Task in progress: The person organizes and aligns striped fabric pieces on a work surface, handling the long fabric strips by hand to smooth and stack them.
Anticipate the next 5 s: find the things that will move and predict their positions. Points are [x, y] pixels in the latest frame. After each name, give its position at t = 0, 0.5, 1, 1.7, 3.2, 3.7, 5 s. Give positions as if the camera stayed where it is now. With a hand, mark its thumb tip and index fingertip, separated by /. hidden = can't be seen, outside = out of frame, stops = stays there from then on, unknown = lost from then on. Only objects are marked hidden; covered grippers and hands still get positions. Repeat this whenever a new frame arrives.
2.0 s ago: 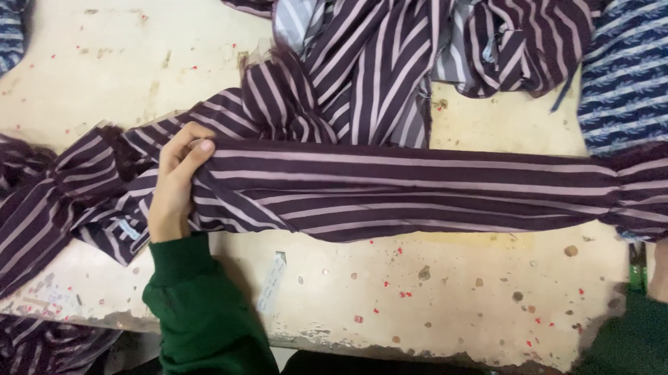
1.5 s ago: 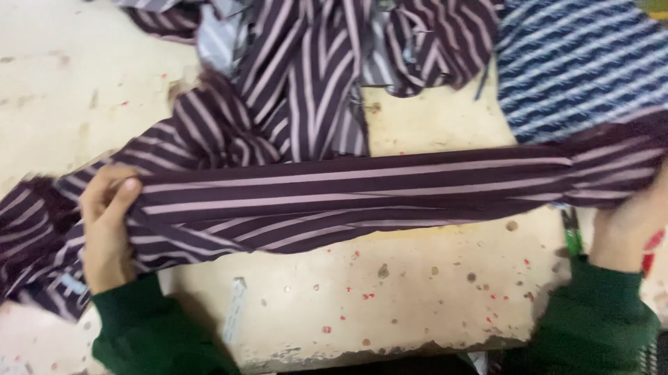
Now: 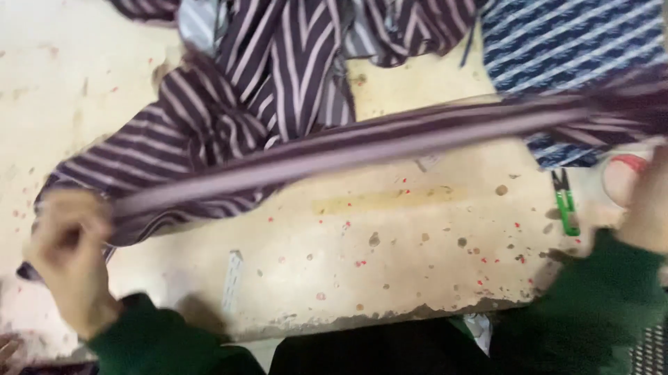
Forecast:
purple striped dress: [250, 151] [225, 239] [201, 245] [241, 216] [270, 164] [278, 150] [274, 149]
left hand: [111, 216]/[116, 219] [186, 294]/[173, 270] [204, 300]/[184, 266] [195, 299]/[186, 278] [244, 165]/[242, 154] [232, 165]/[239, 163] [153, 173]/[174, 185]
right hand: [642, 149]/outside [441, 253]/[449, 207] [180, 180]/[126, 175] unknown

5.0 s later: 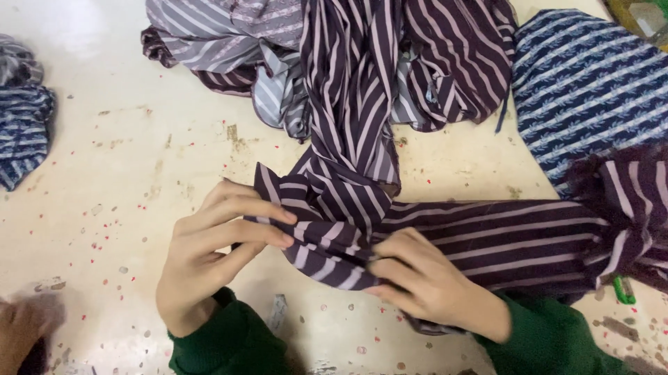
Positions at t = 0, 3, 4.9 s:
purple striped dress: [360, 214] [301, 228] [288, 237]
left hand: [276, 232]/[290, 242] [144, 234]/[147, 231] [301, 297]/[308, 277]
right hand: [370, 292]/[372, 271] [526, 261]/[519, 249] [640, 263]/[615, 270]

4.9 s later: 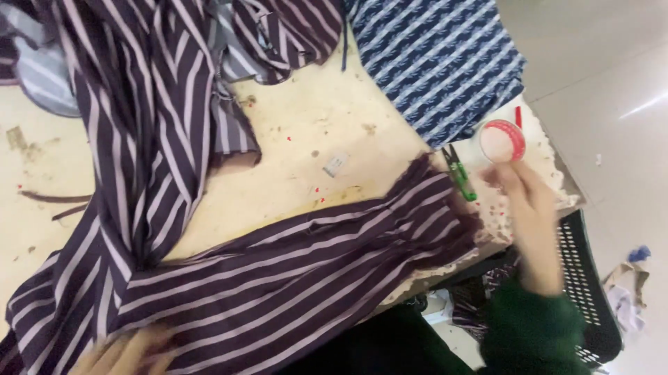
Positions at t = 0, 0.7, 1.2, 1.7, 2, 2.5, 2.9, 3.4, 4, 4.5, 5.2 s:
purple striped dress: [157, 260] [199, 184] [192, 174] [189, 154] [200, 150] [193, 187] [178, 199] [159, 220] [167, 241] [160, 238] [118, 217]
left hand: [199, 322]/[201, 296] [442, 149]/[435, 144] [462, 139]/[461, 129] [428, 85]/[429, 80] [428, 88]/[434, 75] [367, 169]/[377, 165] [207, 242]/[200, 253] [176, 264]/[149, 263] [159, 258]/[154, 253] [160, 249]/[153, 242] [149, 227]/[135, 199]
right hand: [498, 173]/[483, 183] [476, 181]/[497, 157] [459, 163]/[458, 152] [435, 91]/[446, 75] [434, 91]/[447, 70] [478, 88]/[474, 85] [515, 127]/[526, 122] unknown

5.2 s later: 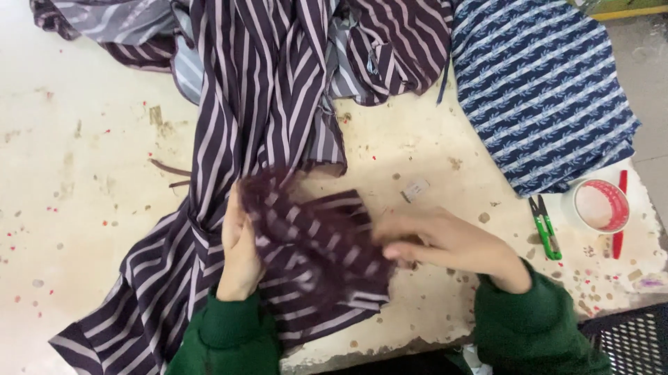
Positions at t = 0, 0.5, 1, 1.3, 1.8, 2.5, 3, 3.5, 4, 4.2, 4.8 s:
purple striped dress: [240, 198] [229, 207] [225, 219] [222, 221] [221, 223] [218, 221] [218, 222] [215, 228] [220, 223] [214, 223] [222, 231]
left hand: [257, 213]/[249, 185] [258, 211]/[260, 199] [245, 197]/[248, 182] [252, 196]/[253, 186] [231, 197]/[231, 186] [255, 236]/[256, 224] [274, 236]/[265, 230] [276, 238]/[267, 237] [275, 244]/[267, 236] [270, 243]/[263, 236] [262, 243]/[257, 240]
right hand: [388, 241]/[375, 233] [390, 241]/[382, 241] [371, 262]/[357, 266] [362, 264]/[334, 263] [358, 266]/[363, 251] [371, 226]/[373, 220] [387, 218]/[386, 202] [378, 205]/[372, 197] [354, 219]/[369, 208] [409, 188]/[401, 191] [470, 191]/[472, 181]

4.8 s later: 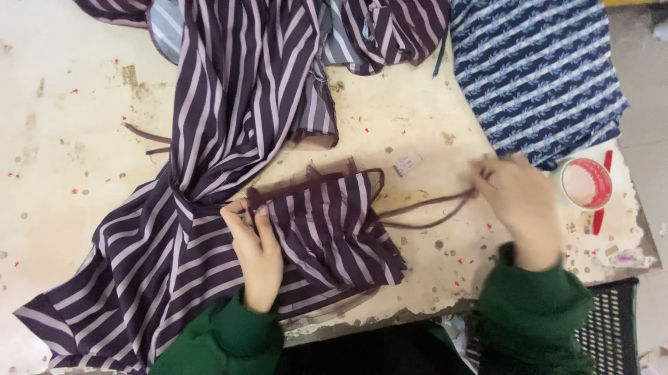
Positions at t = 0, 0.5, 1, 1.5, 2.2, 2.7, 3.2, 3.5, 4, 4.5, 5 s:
purple striped dress: [214, 198] [217, 194] [213, 203] [203, 203] [198, 203] [209, 208] [209, 206] [209, 213] [209, 215] [210, 213] [224, 193]
left hand: [257, 211]/[251, 209] [250, 209]/[247, 205] [244, 213]/[243, 208] [243, 212]/[241, 210] [237, 215]/[234, 210] [241, 212]/[238, 210] [240, 211]/[211, 195] [362, 254]/[360, 224] [363, 264]/[350, 246] [361, 263]/[358, 250] [335, 279]/[328, 286]
right hand: [467, 166]/[468, 156] [474, 160]/[476, 153] [368, 190]/[369, 187] [440, 176]/[431, 155] [502, 153]/[496, 143] [387, 243]/[373, 226] [392, 224]/[390, 219] [393, 248]/[384, 225] [439, 232]/[422, 214] [364, 253]/[367, 243] [484, 229]/[474, 233]

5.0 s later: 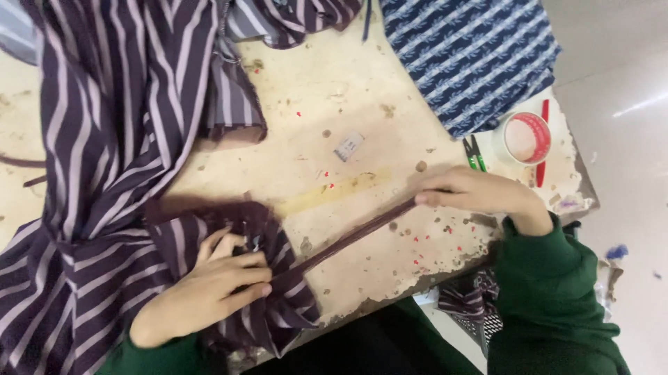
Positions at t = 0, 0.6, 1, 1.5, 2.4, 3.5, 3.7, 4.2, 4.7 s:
purple striped dress: [104, 224] [143, 191] [138, 196] [143, 191] [149, 198] [117, 220] [117, 217] [100, 226] [72, 240]
left hand: [271, 288]/[267, 294] [268, 290]/[269, 291] [241, 291]/[245, 288] [254, 278]/[251, 288] [255, 278]/[253, 291] [248, 280]/[252, 286] [249, 277]/[253, 281] [307, 269]/[294, 227] [300, 240]/[306, 229]
right hand: [417, 204]/[411, 207] [331, 278]/[321, 225] [388, 230]/[387, 185] [438, 219]/[438, 208] [411, 257]/[409, 244] [416, 172]/[407, 166] [426, 175]/[422, 168] [347, 236]/[332, 217] [319, 199]/[326, 190]

